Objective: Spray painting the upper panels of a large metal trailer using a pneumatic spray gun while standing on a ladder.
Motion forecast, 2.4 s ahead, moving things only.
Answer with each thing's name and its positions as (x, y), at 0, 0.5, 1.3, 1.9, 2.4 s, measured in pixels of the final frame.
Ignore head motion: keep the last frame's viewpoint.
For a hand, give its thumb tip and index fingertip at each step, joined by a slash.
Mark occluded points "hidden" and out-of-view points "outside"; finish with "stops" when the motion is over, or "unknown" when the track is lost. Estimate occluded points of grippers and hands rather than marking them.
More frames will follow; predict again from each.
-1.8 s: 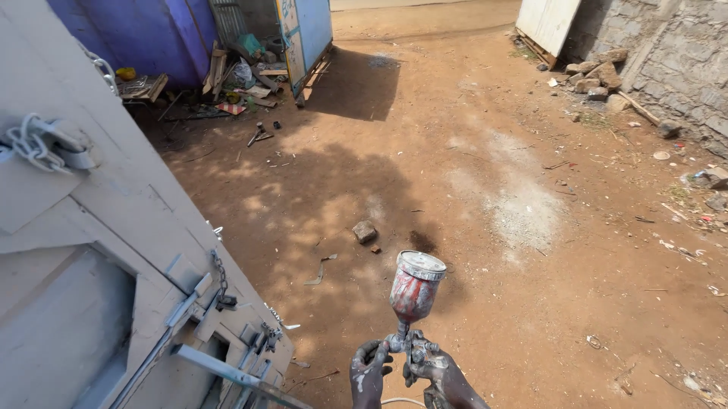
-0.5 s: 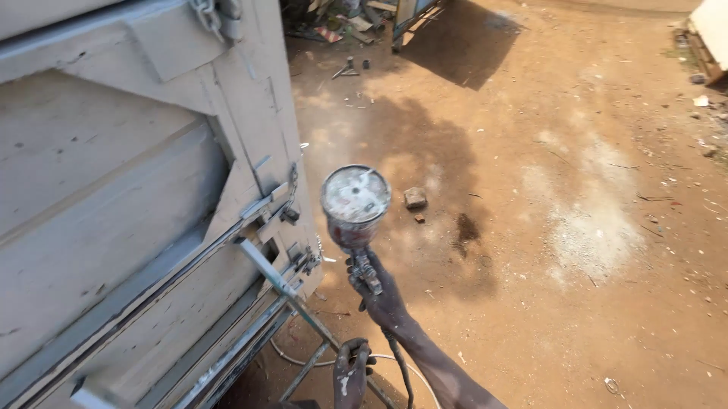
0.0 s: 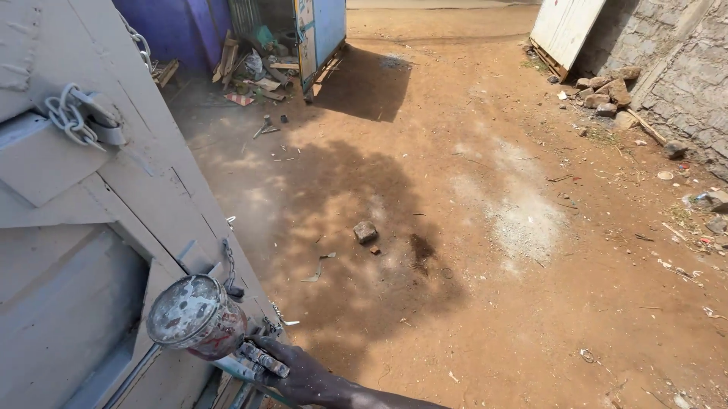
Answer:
spray gun with red paint-spattered cup: (222, 337) (281, 315) (287, 335) (243, 405) (262, 260)
air hose: outside outside outside outside (313, 403)
right hand: (253, 375)/(248, 337) (297, 360)/(288, 329) (298, 377)/(298, 344) outside/(270, 396) (254, 334)/(241, 293)

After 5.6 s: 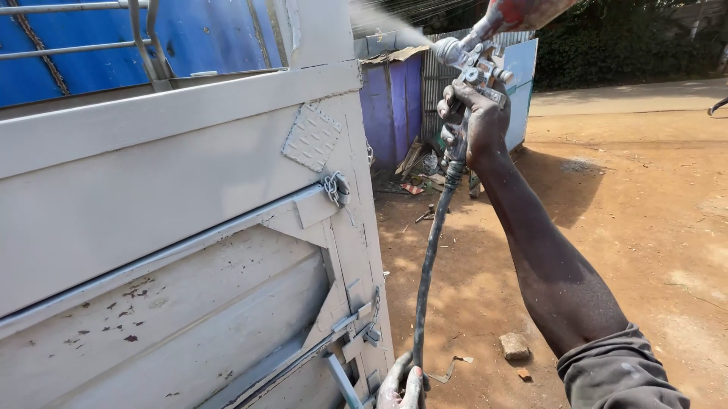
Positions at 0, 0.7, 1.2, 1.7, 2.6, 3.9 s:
spray gun with red paint-spattered cup: (483, 45) (501, 107) (501, 191) (493, 23) outside outside
air hose: (427, 273) (475, 310) (500, 379) (447, 254) (319, 255) outside
left hand: (418, 364)/(416, 352) (448, 408)/(446, 389) unknown
right hand: (455, 81)/(458, 92) (484, 134)/(481, 130) (488, 223)/(488, 222) (463, 70)/(460, 67) (289, 25)/(293, 39) outside

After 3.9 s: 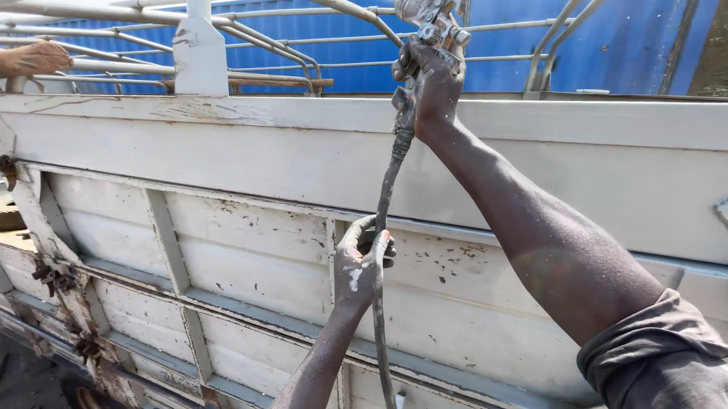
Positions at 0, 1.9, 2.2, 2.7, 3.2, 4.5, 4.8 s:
spray gun with red paint-spattered cup: (432, 25) (342, 279) (270, 221) (250, 198) (133, 177) (152, 208) (160, 223)
air hose: (379, 261) outside outside outside outside outside outside
left hand: (384, 234)/(386, 221) (390, 340)/(397, 333) (270, 253)/(294, 209) (232, 203)/(273, 230) (134, 179)/(162, 220) (149, 227)/(177, 257) (173, 247)/(187, 266)

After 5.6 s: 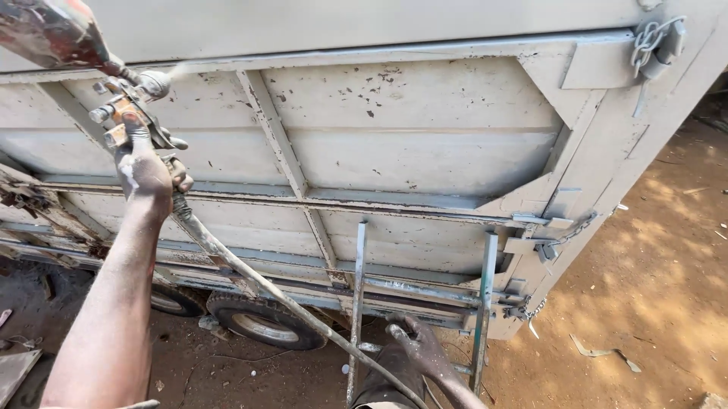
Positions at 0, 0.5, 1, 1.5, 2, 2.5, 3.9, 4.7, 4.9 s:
spray gun with red paint-spattered cup: (119, 82) (107, 97) (273, 78) (468, 87) (354, 92) (181, 127) (288, 134) (290, 153) (341, 147)
air hose: (284, 301) (294, 306) (341, 316) (426, 303) (390, 313) (323, 314) (362, 324) (363, 324) (376, 320)
left hand: (126, 113)/(163, 139) (127, 119)/(153, 144) (270, 107)/(291, 145) (455, 128)/(462, 157) (347, 139)/(367, 159) (202, 155)/(221, 170) (293, 172)/(307, 184) (316, 200)/(328, 207) (347, 190)/(364, 208)
right hand: (389, 327)/(385, 319) (382, 322)/(377, 314) (392, 324)/(387, 315) (421, 329)/(414, 316) (419, 330)/(414, 325) (395, 337)/(389, 330) (409, 336)/(403, 331) stops

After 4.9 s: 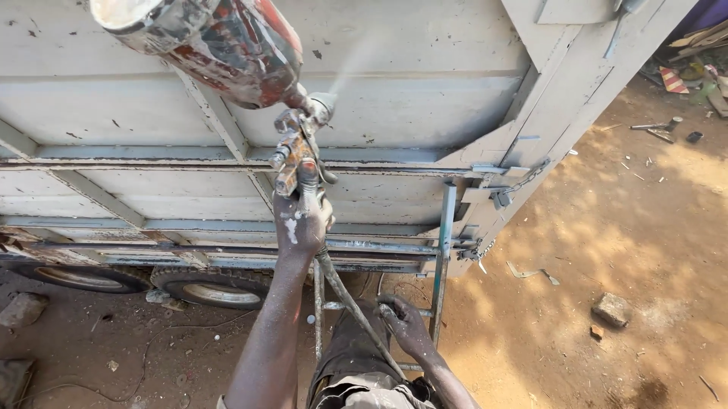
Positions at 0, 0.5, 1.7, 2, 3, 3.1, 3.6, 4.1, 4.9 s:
spray gun with red paint-spattered cup: (290, 105) (186, 136) (442, 229) (446, 252) (502, 265) (498, 265) (547, 188) (361, 141) (568, 175)
air hose: (355, 312) (337, 314) hidden hidden hidden hidden (417, 285) (341, 268) (429, 283)
left hand: (305, 161)/(327, 181) (212, 185)/(244, 191) (428, 287)/(404, 236) (428, 250)/(418, 233) (466, 276)/(459, 267) (463, 265)/(455, 254) (414, 261)/(420, 261) (347, 261)/(354, 275) (443, 297)/(448, 282)
right hand: (382, 306)/(376, 301) (389, 304)/(381, 300) (415, 273)/(425, 248) (430, 297)/(448, 273) (471, 319)/(474, 324) (471, 311)/(475, 318) (483, 223)/(480, 220) (327, 188)/(331, 185) (506, 198)/(518, 190)

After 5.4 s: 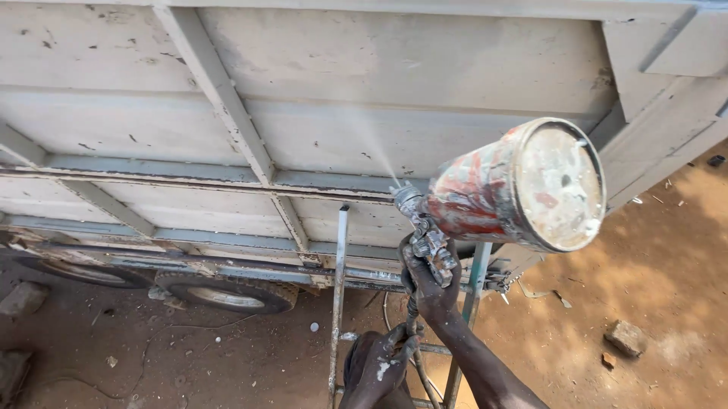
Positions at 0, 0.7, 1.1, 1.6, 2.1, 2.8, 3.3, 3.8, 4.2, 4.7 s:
spray gun with red paint-spattered cup: (444, 211) (605, 236) (629, 249) (412, 193) (505, 220) (505, 232) (407, 214) (599, 262) (492, 242) (384, 214)
air hose: (415, 347) (487, 380) (519, 400) (392, 342) (443, 370) (443, 372) (387, 364) (468, 390) (431, 383) (383, 353)
left hand: (418, 337)/(423, 327) (491, 377)/(492, 369) (527, 396)/(526, 390) (400, 337)/(405, 328) (452, 364)/(456, 364) (453, 367)/(454, 368) (397, 350)/(400, 348) (484, 386)/(486, 380) (439, 370)/(443, 365) (387, 341)/(392, 339)
right hand: (410, 253)/(411, 244) (534, 277)/(536, 283) (564, 288)/(572, 297) (385, 243)/(391, 245) (462, 263)/(465, 270) (460, 275)/(464, 282) (383, 263)/(390, 251) (529, 290)/(547, 290) (448, 281)/(455, 287) (365, 259)/(371, 256)

